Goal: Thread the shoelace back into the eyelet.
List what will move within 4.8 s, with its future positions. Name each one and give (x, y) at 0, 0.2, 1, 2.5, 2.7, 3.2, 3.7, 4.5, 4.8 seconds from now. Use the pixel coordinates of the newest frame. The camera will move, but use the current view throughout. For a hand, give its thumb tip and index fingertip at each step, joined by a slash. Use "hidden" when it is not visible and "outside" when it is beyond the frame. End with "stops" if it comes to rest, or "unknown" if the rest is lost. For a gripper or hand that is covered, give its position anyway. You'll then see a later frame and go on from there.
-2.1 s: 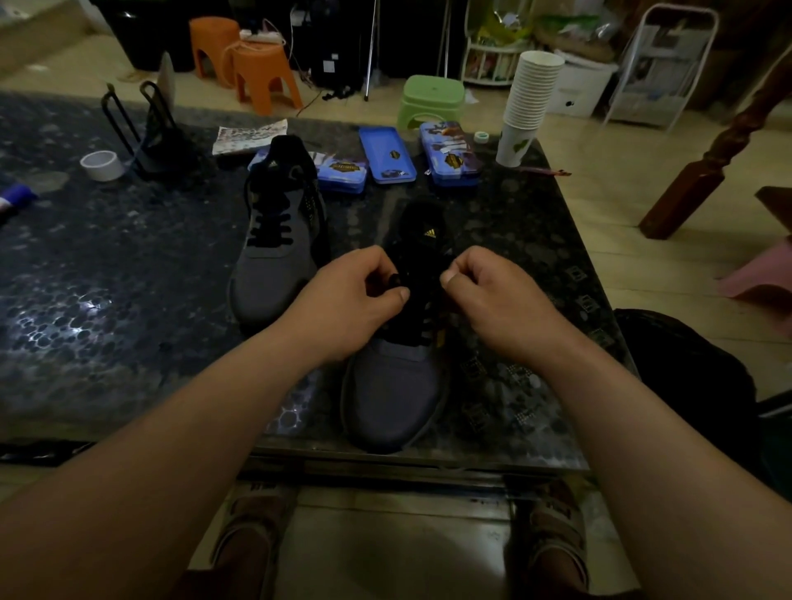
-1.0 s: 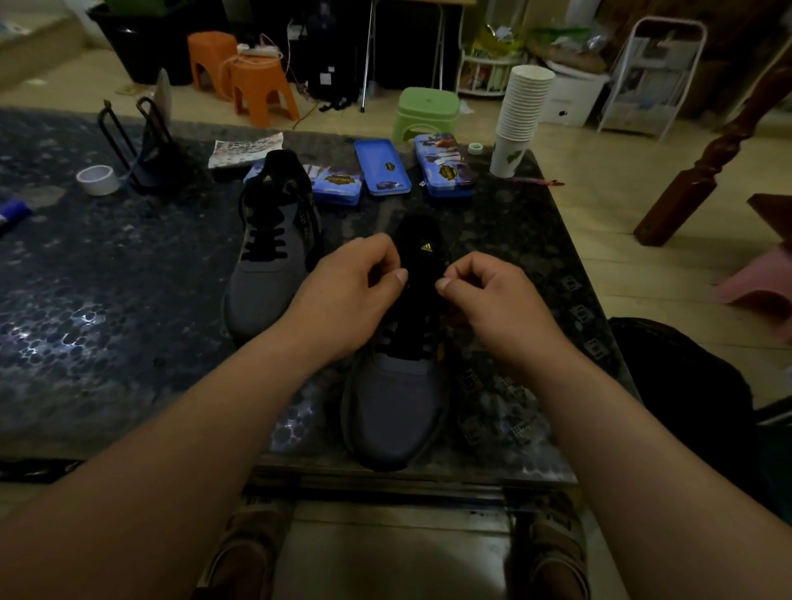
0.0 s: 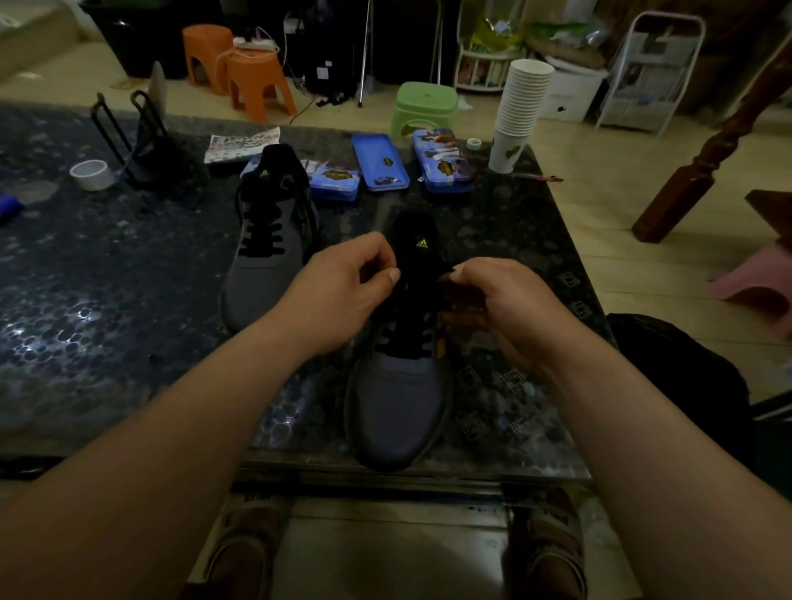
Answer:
left hand: (395, 273)/(387, 280) (394, 272)/(388, 279) (403, 273)/(390, 280) (393, 273)/(391, 269) (391, 262)/(387, 262) (390, 231)/(381, 238) (396, 269)/(365, 259) (398, 283)/(359, 272) (393, 302)/(368, 292)
right hand: (452, 276)/(438, 279) (445, 264)/(436, 277) (424, 300)/(442, 293) (441, 267)/(442, 270) (440, 267)/(445, 271) (462, 241)/(459, 252) (414, 274)/(437, 282) (414, 299)/(439, 304) (413, 306)/(440, 297)

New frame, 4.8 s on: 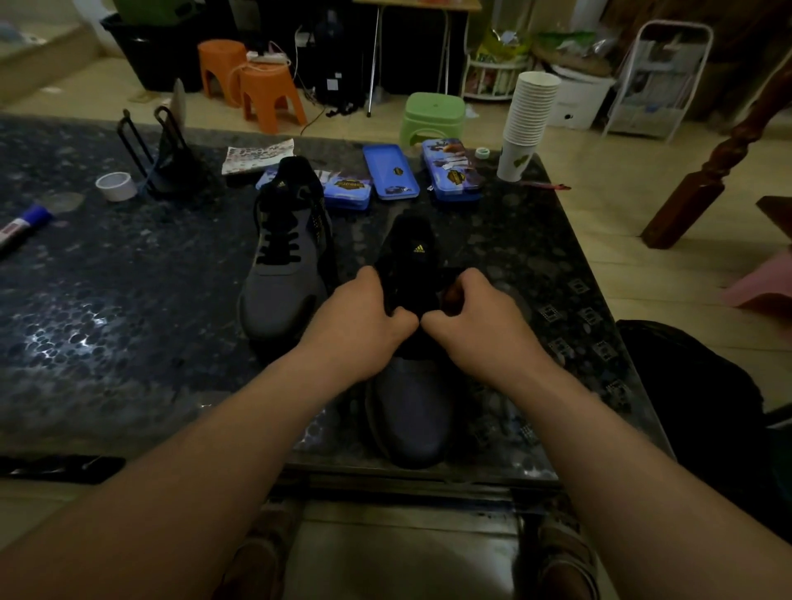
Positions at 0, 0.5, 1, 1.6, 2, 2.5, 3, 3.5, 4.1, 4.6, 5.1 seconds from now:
grey sneaker with black laces: (415, 343) (413, 341) (436, 265) (426, 261) stops
grey sneaker with black laces: (285, 254) (285, 254) (285, 254) (308, 315) (332, 355) stops
left hand: (406, 308)/(381, 298) (413, 335)/(389, 316) (421, 283)/(404, 251) (300, 357)/(276, 353) (323, 374)/(325, 352) (326, 354)/(318, 353) (311, 354)/(312, 346) (320, 352)/(317, 349) (310, 339)/(307, 335) (322, 340)/(327, 327) (316, 331)/(309, 327)
right hand: (425, 312)/(451, 303) (423, 319)/(450, 309) (455, 256)/(476, 249) (325, 347)/(347, 324) (353, 367)/(353, 356) (343, 347)/(349, 354) (359, 343)/(359, 340) (347, 339)/(354, 341) (358, 328)/(362, 332) (347, 326)/(352, 325) (354, 323)/(359, 329)

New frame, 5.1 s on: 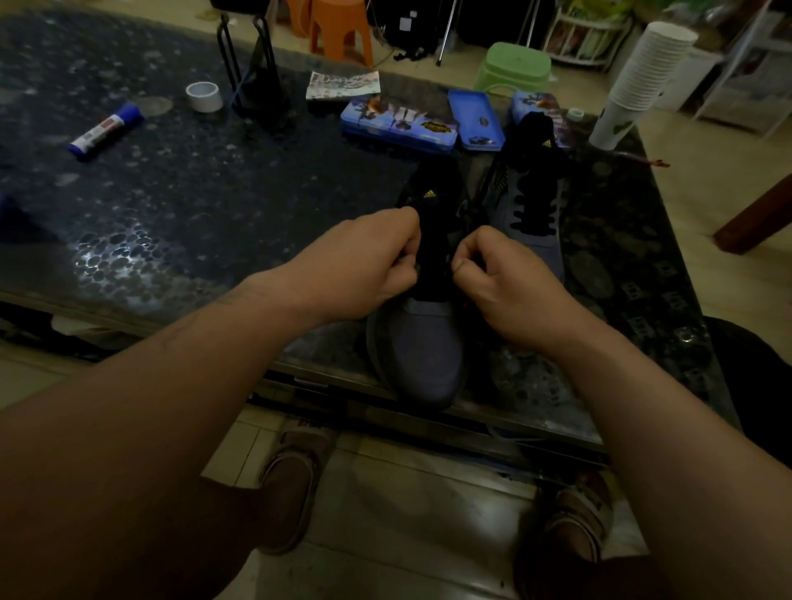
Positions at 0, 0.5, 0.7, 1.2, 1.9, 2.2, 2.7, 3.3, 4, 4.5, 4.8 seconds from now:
left hand: (413, 263)/(408, 256) (427, 266)/(394, 256) (422, 271)/(399, 260) (418, 268)/(394, 286) (421, 294)/(385, 279) (429, 264)/(389, 256) (419, 245)/(393, 236) (413, 241)/(396, 235) (427, 223)/(399, 240) (433, 236)/(402, 240) (423, 217)/(408, 218)
right hand: (452, 261)/(456, 268) (433, 271)/(459, 268) (442, 270)/(462, 264) (450, 258)/(466, 287) (442, 299)/(469, 292) (452, 261)/(471, 269) (455, 250)/(475, 248) (460, 253)/(473, 245) (447, 223)/(464, 242) (451, 236)/(471, 252) (455, 218)/(465, 222)

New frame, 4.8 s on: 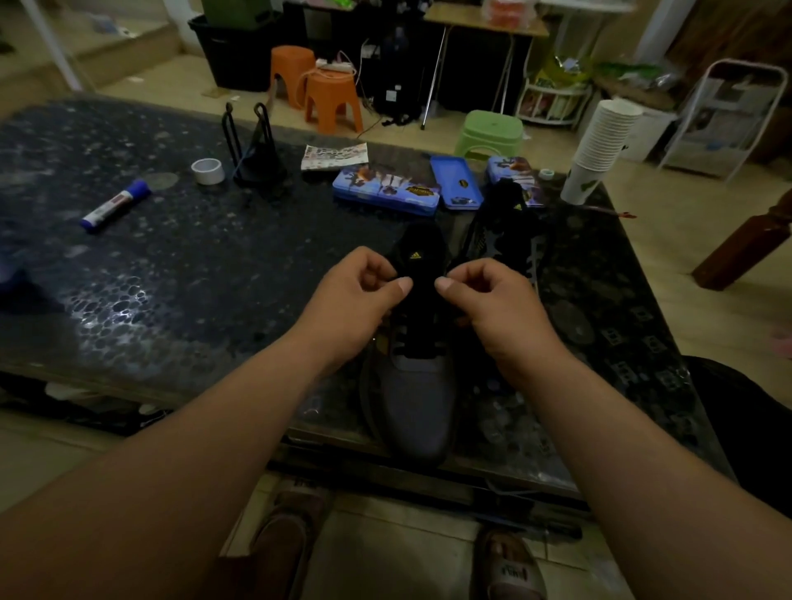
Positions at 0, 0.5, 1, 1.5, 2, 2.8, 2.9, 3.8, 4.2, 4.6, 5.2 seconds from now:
left hand: (408, 280)/(394, 280) (390, 247)/(388, 263) (369, 246)/(373, 246) (413, 288)/(390, 290) (405, 285)/(381, 290) (409, 311)/(386, 323) (404, 309)/(381, 326) (399, 316)/(400, 328) (403, 307)/(388, 315) (405, 291)/(394, 300) (405, 285)/(397, 280)
right hand: (437, 279)/(447, 283) (447, 253)/(449, 264) (481, 234)/(486, 228) (434, 281)/(442, 299) (437, 284)/(456, 297) (434, 311)/(453, 326) (431, 311)/(449, 332) (436, 312)/(434, 328) (437, 302)/(446, 310) (431, 292)/(443, 304) (439, 283)/(447, 282)

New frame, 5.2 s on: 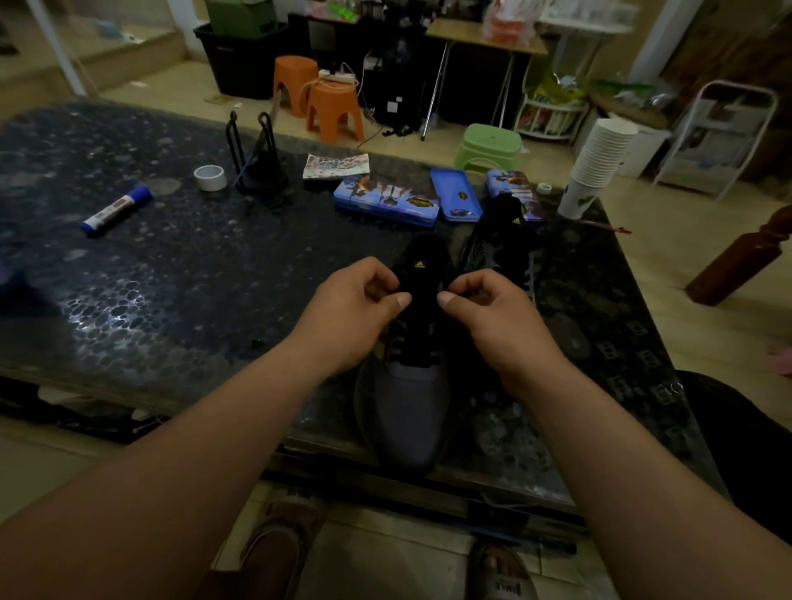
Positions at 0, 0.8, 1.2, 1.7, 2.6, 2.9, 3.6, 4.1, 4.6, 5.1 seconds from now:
left hand: (405, 296)/(397, 291) (413, 296)/(405, 294) (399, 283)/(394, 287) (398, 285)/(393, 287) (400, 285)/(392, 291) (395, 278)/(394, 284) (400, 288)/(397, 268) (375, 277)/(392, 261) (375, 275)/(375, 276) (359, 263)/(349, 255)
right hand: (439, 294)/(447, 294) (430, 294)/(443, 296) (446, 283)/(455, 294) (447, 282)/(452, 293) (439, 277)/(439, 303) (437, 279)/(437, 302) (447, 280)/(447, 262) (464, 274)/(451, 250) (468, 274)/(469, 280) (487, 264)/(496, 261)

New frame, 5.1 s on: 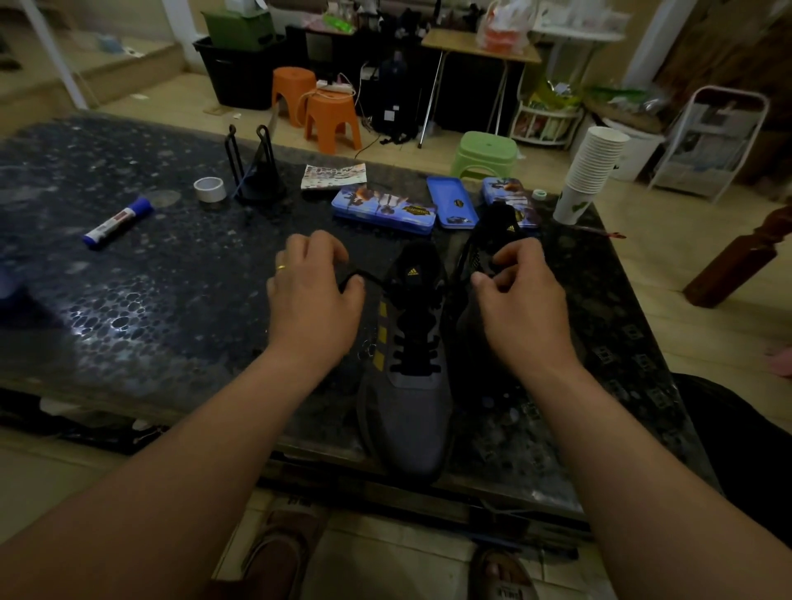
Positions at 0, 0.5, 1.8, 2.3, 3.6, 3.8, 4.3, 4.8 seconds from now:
left hand: (355, 273)/(345, 265) (397, 301)/(396, 292) (401, 294)/(369, 304) (405, 299)/(385, 297) (399, 305)/(380, 317) (397, 305)/(375, 321) (406, 329)/(377, 336) (389, 331)/(378, 347)
right hand: (481, 273)/(490, 269) (442, 296)/(442, 295) (448, 293)/(464, 304) (432, 294)/(449, 299) (432, 310)/(447, 319) (432, 311)/(447, 329) (422, 327)/(445, 352) (441, 340)/(436, 352)

